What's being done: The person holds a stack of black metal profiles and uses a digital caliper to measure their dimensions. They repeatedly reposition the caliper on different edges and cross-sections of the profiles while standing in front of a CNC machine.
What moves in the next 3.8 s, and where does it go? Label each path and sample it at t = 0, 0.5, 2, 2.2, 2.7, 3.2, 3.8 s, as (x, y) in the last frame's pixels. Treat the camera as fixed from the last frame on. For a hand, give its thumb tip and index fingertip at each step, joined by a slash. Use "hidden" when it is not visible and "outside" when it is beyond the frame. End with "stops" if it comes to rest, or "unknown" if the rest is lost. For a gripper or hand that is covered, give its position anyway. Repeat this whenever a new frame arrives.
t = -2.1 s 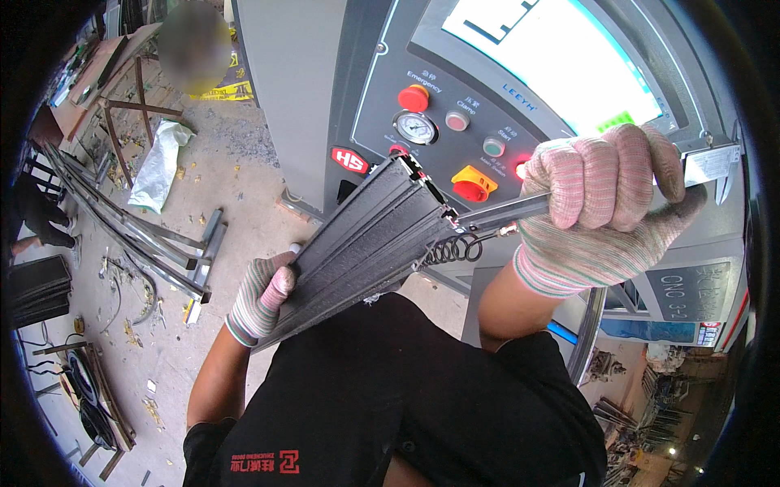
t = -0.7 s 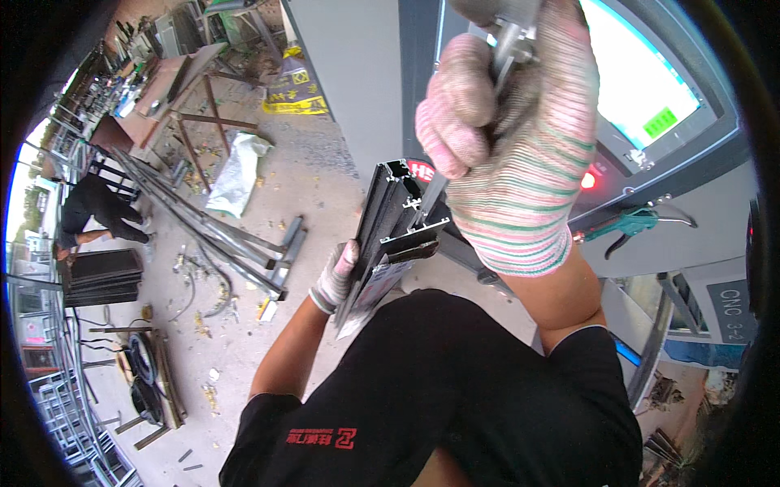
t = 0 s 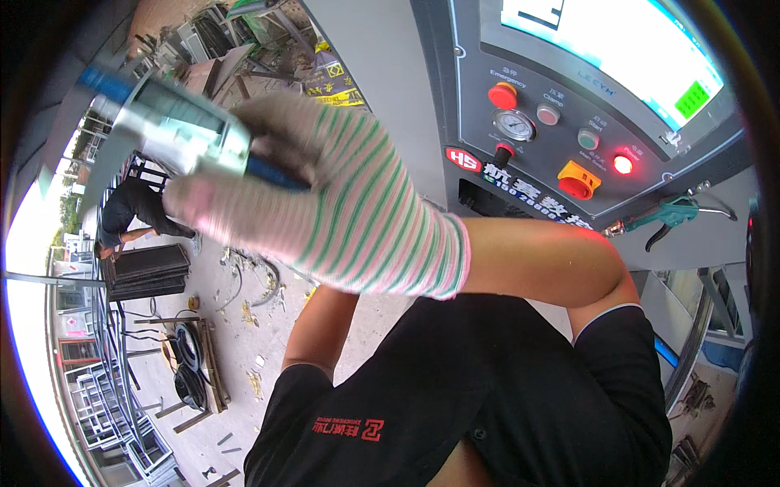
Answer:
black aluminum profile: (405, 246) (408, 263) (405, 269) (406, 269) (401, 270) (405, 269) (408, 267)
digital caliper: (189, 124) (216, 399) (201, 367) (183, 375) (192, 364) (189, 361) (184, 346)
left hand: (353, 191)/(397, 202) (395, 200)/(430, 244) (378, 208)/(419, 250) (382, 209)/(420, 253) (378, 211)/(416, 253) (380, 208)/(422, 251) (384, 209)/(424, 251)
right hand: (176, 211)/(205, 163) (252, 407)/(212, 337) (238, 382)/(214, 325) (240, 377)/(211, 334) (235, 371)/(213, 315) (235, 367)/(205, 310) (234, 358)/(213, 305)

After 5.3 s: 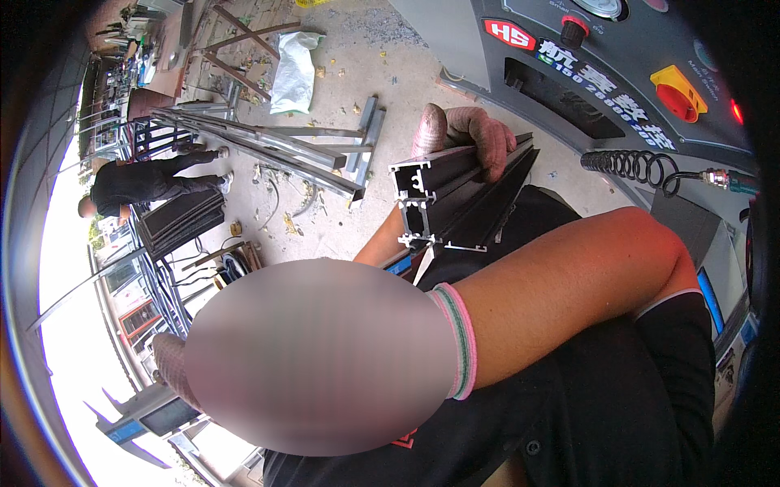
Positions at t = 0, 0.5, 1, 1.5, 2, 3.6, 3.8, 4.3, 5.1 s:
digital caliper: (171, 414) (169, 413) (171, 412) (174, 410) (181, 415) (172, 404) (171, 404) (174, 408) (176, 399)
right hand: (242, 407)/(185, 353) (240, 406)/(176, 353) (241, 390)/(177, 333) (246, 411)/(187, 345) (237, 412)/(178, 339) (230, 394)/(194, 334) (223, 395)/(197, 340) (217, 388)/(169, 328) (228, 381)/(194, 328)

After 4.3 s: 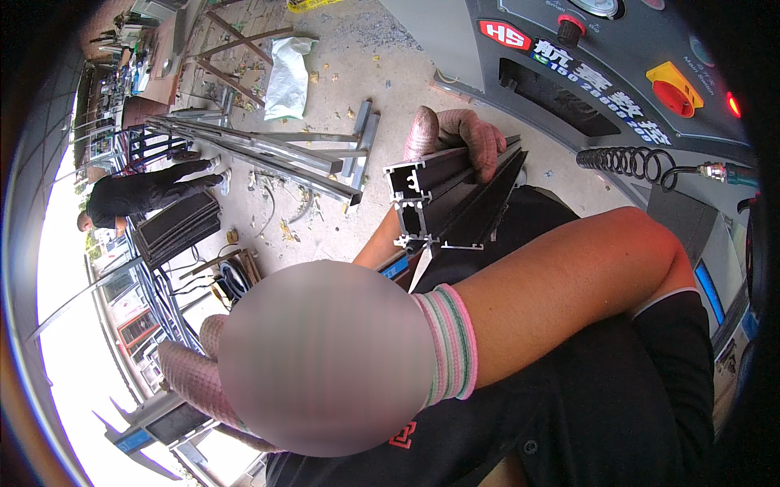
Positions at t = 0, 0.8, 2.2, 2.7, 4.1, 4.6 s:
black aluminum profile: (453, 195) (448, 191) (441, 194) (443, 194) (440, 188) (438, 187)
digital caliper: (177, 422) (178, 413) (184, 413) (183, 415) (179, 411) (168, 398)
left hand: (405, 109)/(473, 163) (406, 104)/(467, 160) (397, 108)/(461, 163) (398, 109)/(462, 164) (391, 108)/(456, 159) (394, 104)/(457, 156)
right hand: (220, 400)/(168, 339) (231, 393)/(194, 339) (239, 389)/(178, 336) (254, 397)/(200, 344) (240, 390)/(175, 339) (230, 377)/(168, 326)

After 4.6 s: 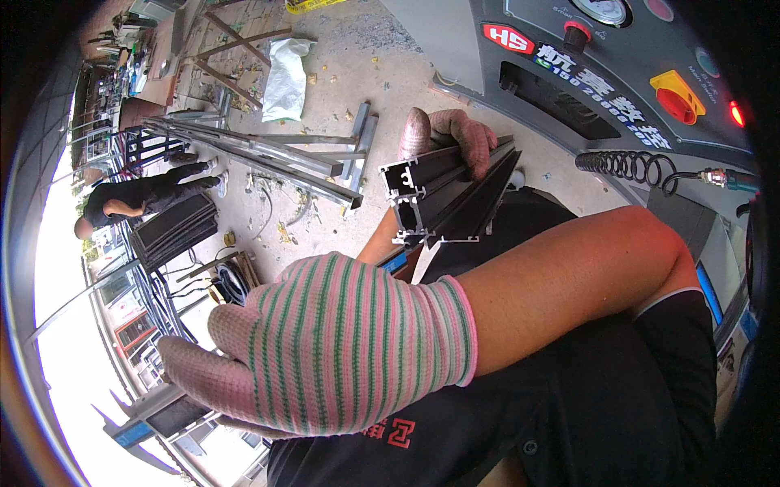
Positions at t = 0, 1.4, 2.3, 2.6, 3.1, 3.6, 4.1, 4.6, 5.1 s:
black aluminum profile: (446, 194) (448, 185) (446, 187) (446, 186) (454, 168) (460, 165) (469, 173) (477, 168) (476, 161)
digital caliper: (177, 415) (173, 413) (172, 424) (170, 422) (218, 361) (221, 357) (223, 358) (211, 337) (202, 390)
left hand: (402, 109)/(465, 162) (402, 104)/(464, 157) (400, 104)/(464, 158) (400, 102)/(465, 156) (413, 127)/(471, 163) (411, 135)/(472, 172) (421, 115)/(483, 158) (429, 96)/(488, 148) (417, 91)/(485, 144)
right hand: (240, 391)/(173, 341) (239, 396)/(183, 328) (236, 406)/(161, 334) (210, 420)/(143, 348) (256, 394)/(157, 292) (265, 383)/(163, 283) (283, 376)/(209, 292) (267, 356)/(200, 267) (279, 394)/(183, 302)

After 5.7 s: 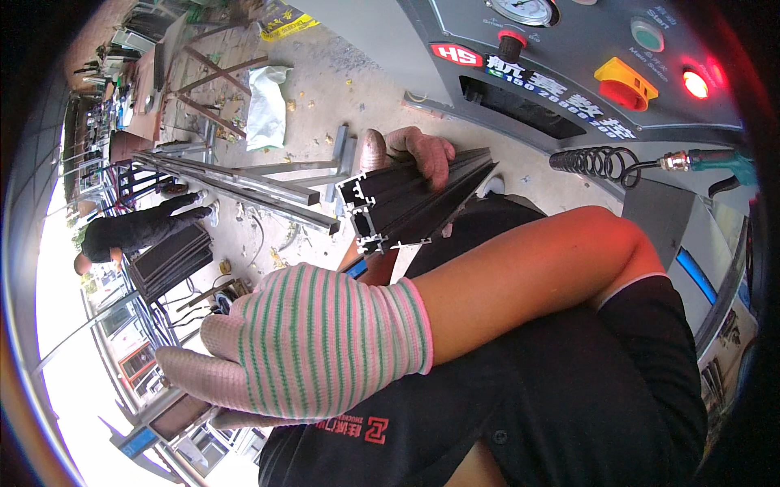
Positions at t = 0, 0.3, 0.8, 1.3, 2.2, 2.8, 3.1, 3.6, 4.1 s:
black aluminum profile: (408, 201) (406, 204) (400, 207) (394, 209) (389, 214) (394, 215) (398, 212) stops
left hand: (360, 133)/(422, 175) (355, 133)/(419, 174) (355, 136)/(416, 180) (345, 144)/(410, 180) (345, 146)/(405, 186) (346, 145)/(409, 185) (350, 145)/(413, 182) stops
right hand: (232, 413)/(184, 347) (226, 409)/(174, 335) (228, 406)/(177, 343) (222, 401)/(151, 336) (224, 409)/(177, 349) (234, 414)/(188, 354) (232, 416)/(188, 355) (235, 415)/(193, 354) (231, 410)/(190, 353)

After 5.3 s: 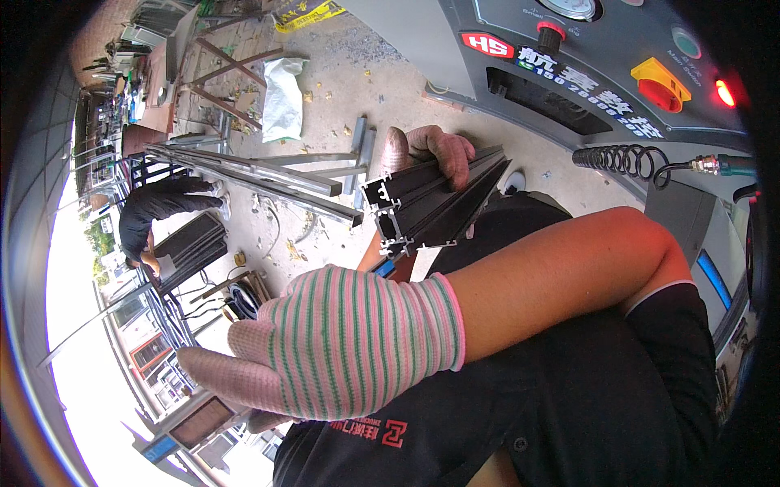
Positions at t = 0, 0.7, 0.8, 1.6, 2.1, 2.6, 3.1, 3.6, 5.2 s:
black aluminum profile: (429, 203) (431, 201) (432, 200) (445, 162) (432, 150) (428, 179) (430, 188) stops
digital caliper: (201, 422) (199, 421) (199, 422) (231, 343) (255, 359) (220, 410) (194, 412) (186, 400) (184, 419)
left hand: (379, 131)/(443, 173) (380, 127)/(446, 170) (382, 126)/(448, 170) (401, 117)/(458, 149) (397, 119)/(454, 148) (377, 115)/(433, 151) (375, 122)/(441, 158) stops
right hand: (255, 413)/(197, 350) (266, 413)/(209, 357) (264, 415)/(206, 358) (299, 380)/(202, 282) (307, 381)/(219, 287) (259, 432)/(193, 345) (247, 399)/(199, 353) (236, 405)/(171, 326) (248, 411)/(171, 326)

